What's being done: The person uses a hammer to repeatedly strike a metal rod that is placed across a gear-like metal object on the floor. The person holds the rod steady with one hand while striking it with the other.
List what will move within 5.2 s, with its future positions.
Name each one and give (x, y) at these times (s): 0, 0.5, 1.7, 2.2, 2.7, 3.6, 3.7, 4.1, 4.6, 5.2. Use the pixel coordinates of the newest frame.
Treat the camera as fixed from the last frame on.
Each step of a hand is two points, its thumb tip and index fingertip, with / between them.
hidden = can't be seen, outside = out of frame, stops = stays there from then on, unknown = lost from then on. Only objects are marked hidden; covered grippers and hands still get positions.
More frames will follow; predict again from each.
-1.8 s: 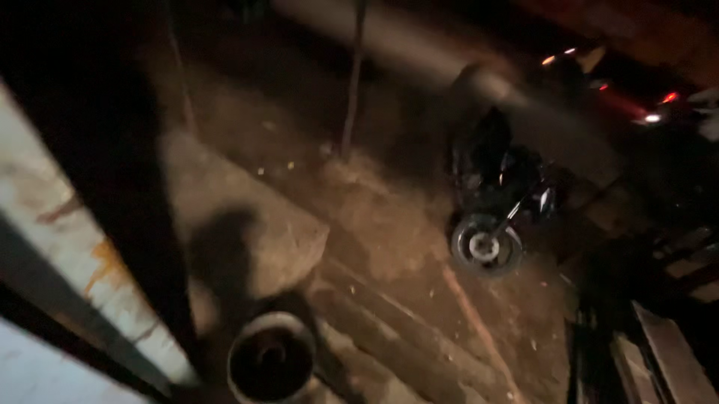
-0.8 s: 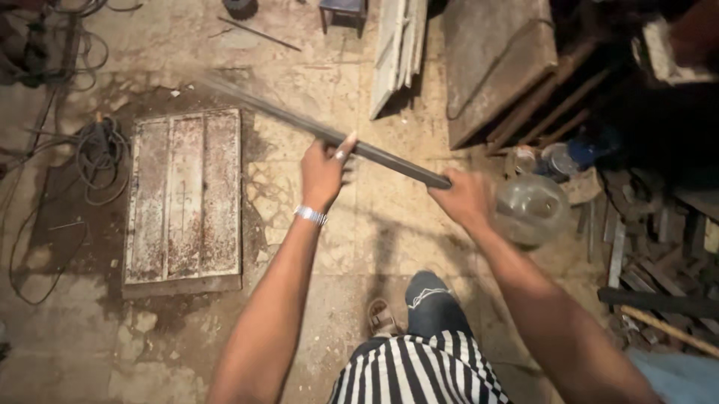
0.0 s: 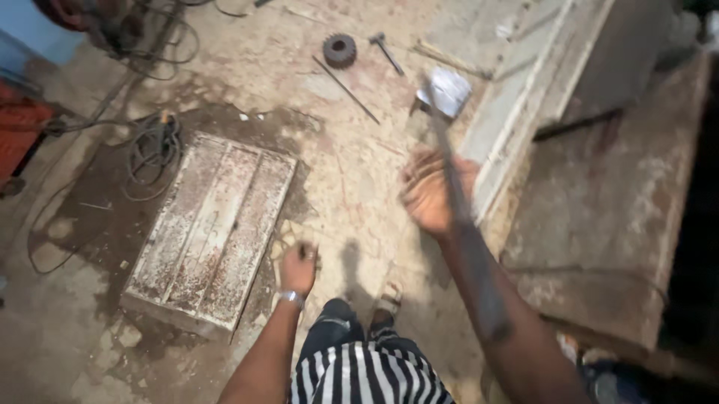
thick square metal bar: (461, 208) (571, 102) (527, 65) (483, 93) (507, 87) stops
thin metal rod: (346, 90) (346, 90) (346, 90) (346, 90) (579, 69) outside outside outside outside outside
metal hammer: (385, 52) (385, 52) (385, 52) (385, 52) outside outside outside outside stops
metal gear: (339, 50) (339, 50) (339, 50) (339, 50) (339, 50) (339, 50) (339, 50) (339, 50) outside outside
left hand: (311, 248)/(311, 252) (304, 335)/(303, 339) (560, 165)/(547, 148) (471, 235)/(453, 226) (544, 221)/(511, 210) (557, 17)/(549, 30) (584, 9)/(582, 10) (655, 71)/(638, 79) (636, 62)/(622, 70) (624, 30)/(610, 41)
right hand: (460, 161)/(428, 154) (534, 189)/(544, 206) (544, 64)/(532, 83) outside outside outside outside outside (648, 23)/outside outside

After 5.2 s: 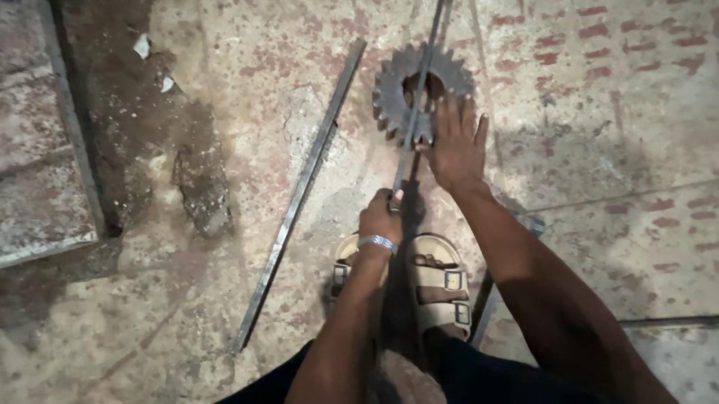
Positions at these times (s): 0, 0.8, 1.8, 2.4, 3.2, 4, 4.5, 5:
thin metal rod: (419, 95) (423, 104) (422, 114) (425, 120) (402, 151) (454, 110) (444, 114) (422, 94)
metal hammer: (511, 252) (524, 236) (476, 86) (478, 79) (449, 118) (498, 232) (501, 233) (514, 109)
left hand: (396, 199)/(391, 198) (399, 211)/(397, 211) (398, 213)/(392, 209) (396, 243)/(390, 244) (380, 279)/(374, 277) (457, 152)/(494, 158) (450, 177)/(468, 199) (406, 210)/(408, 213)
right hand: (418, 150)/(443, 103) (501, 270)/(508, 276) (473, 139)/(493, 147) (483, 135)/(497, 146) (463, 169)/(483, 170) (497, 253)/(498, 274) (500, 255)/(500, 275) (509, 186)/(511, 184)

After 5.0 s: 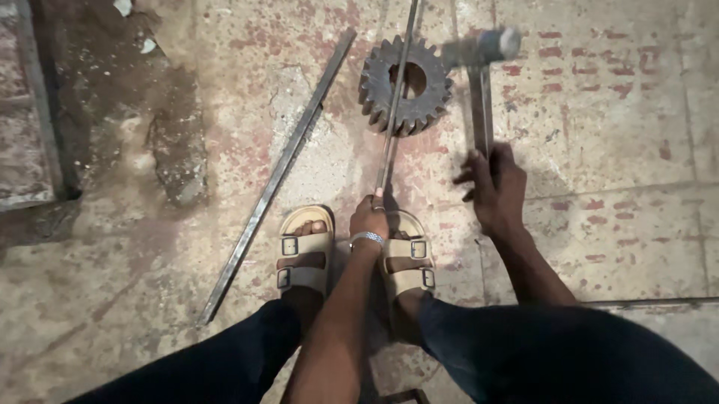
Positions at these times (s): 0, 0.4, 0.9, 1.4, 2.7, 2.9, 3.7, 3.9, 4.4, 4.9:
thin metal rod: (398, 92) (401, 88) (404, 82) (411, 76) (401, 126) (394, 126) (428, 115) (443, 96) (439, 95) (405, 116)
metal hammer: (481, 92) (434, 124) (441, 102) (479, 66) (495, 45) (425, 103) (463, 217) stops
left hand: (380, 195)/(380, 200) (380, 176)/(379, 181) (380, 175)/(379, 184) (379, 184)/(380, 191) (364, 245)/(360, 238) (362, 242)/(360, 245) (437, 172)/(459, 178) (451, 120)/(479, 120) (447, 107)/(481, 107) (395, 186)/(413, 191)
right hand: (475, 158)/(476, 160) (439, 156)/(454, 166) (439, 135)/(452, 144) (461, 121)/(470, 131) (467, 109)/(469, 122) (431, 131)/(445, 139) (456, 241)/(457, 261) (455, 244)/(457, 263) stops

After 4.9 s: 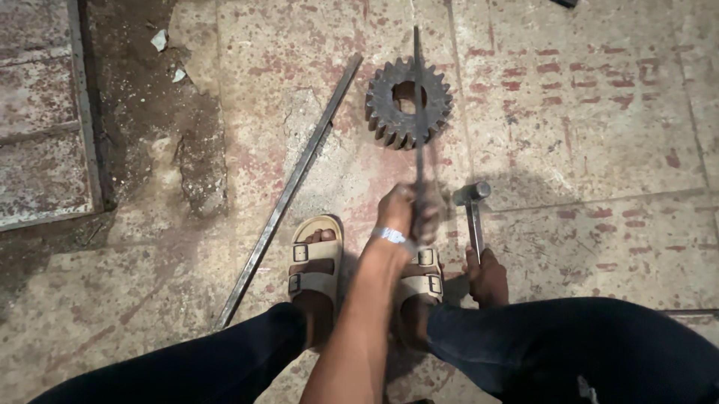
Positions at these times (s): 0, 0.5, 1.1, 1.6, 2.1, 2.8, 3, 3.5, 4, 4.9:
thin metal rod: (419, 121) (410, 111) (401, 113) (404, 117) (391, 125) (399, 137) (404, 136) (400, 140) (394, 144) (393, 145)
metal hammer: (474, 221) (492, 120) (459, 107) (430, 110) (436, 92) (449, 93) (482, 56) (449, 112) (438, 99) (433, 116)
left hand: (410, 188)/(427, 192) (388, 206)/(386, 212) (388, 221)/(383, 226) (382, 223)/(377, 233) (378, 242)/(372, 243) (373, 254)/(367, 251) (372, 254)/(367, 252) (372, 254)/(367, 256) (374, 255)/(369, 258) (375, 250)/(373, 259)
right hand: (468, 247)/(473, 264) (479, 171)/(481, 186) (462, 146)/(473, 163) (436, 145)/(455, 152) (441, 130)/(458, 134) (455, 126)/(471, 136) (480, 105)/(490, 128) (453, 146)/(469, 155) (439, 127)/(453, 128) (440, 144)/(453, 154)

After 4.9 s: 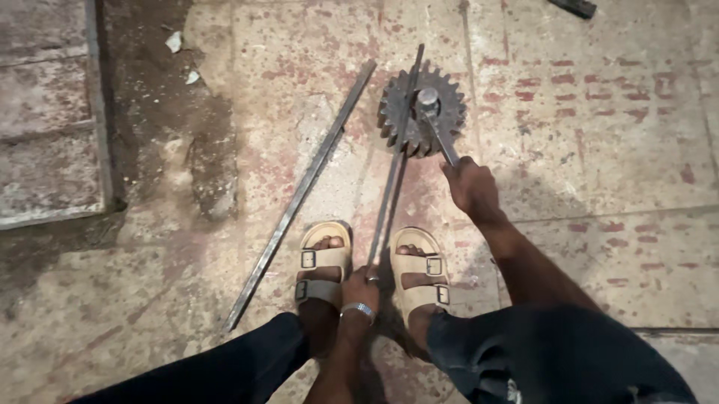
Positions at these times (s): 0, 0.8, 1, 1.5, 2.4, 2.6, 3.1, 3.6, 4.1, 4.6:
thin metal rod: (397, 157) (446, 100) (455, 85) (450, 81) (453, 79) (454, 82) (450, 84) (449, 86) (413, 117) (404, 121)
metal hammer: (438, 130) (494, 225) (491, 222) (490, 218) (490, 222) (492, 222) (488, 222) (489, 222) (474, 92) (457, 72)
left hand: (376, 263)/(374, 272) (450, 115)/(484, 142) (468, 88)/(495, 119) (459, 81)/(460, 112) (467, 72)/(471, 104) (468, 74)/(472, 104) (464, 82)/(466, 113) (462, 83)/(466, 112) (419, 191)/(430, 199) (383, 230)/(383, 235)
right hand: (445, 160)/(458, 169) (483, 258)/(480, 252) (495, 252)/(492, 255) (491, 251)/(491, 260) (486, 251)/(491, 264) (485, 251)/(491, 264) (485, 251)/(491, 264) (484, 249)/(489, 263) (471, 144)/(473, 157) (464, 128)/(473, 143)

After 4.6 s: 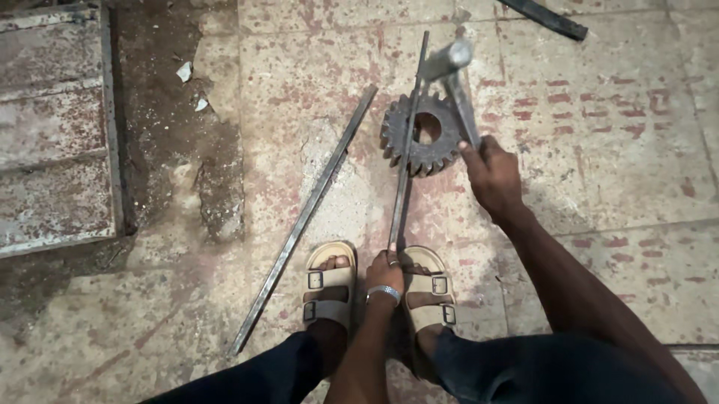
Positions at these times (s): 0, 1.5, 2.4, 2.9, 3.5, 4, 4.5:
thin metal rod: (409, 144) (408, 161) (438, 128) (454, 107) (456, 108) (442, 133) (416, 127)
metal hammer: (458, 99) (501, 86) (460, 132) (464, 111) (461, 111) (462, 137) (462, 138)
left hand: (390, 249)/(390, 255) (397, 271)/(393, 276) (456, 160)/(469, 171) (478, 112)/(488, 118) (481, 130)/(485, 130) (465, 183)/(469, 182) (411, 230)/(417, 239)
right hand: (466, 151)/(476, 164) (482, 136)/(487, 142) (466, 171)/(463, 174) (461, 174)/(454, 159) (459, 178)/(455, 158) (452, 188)/(460, 176) (460, 175)/(472, 181)

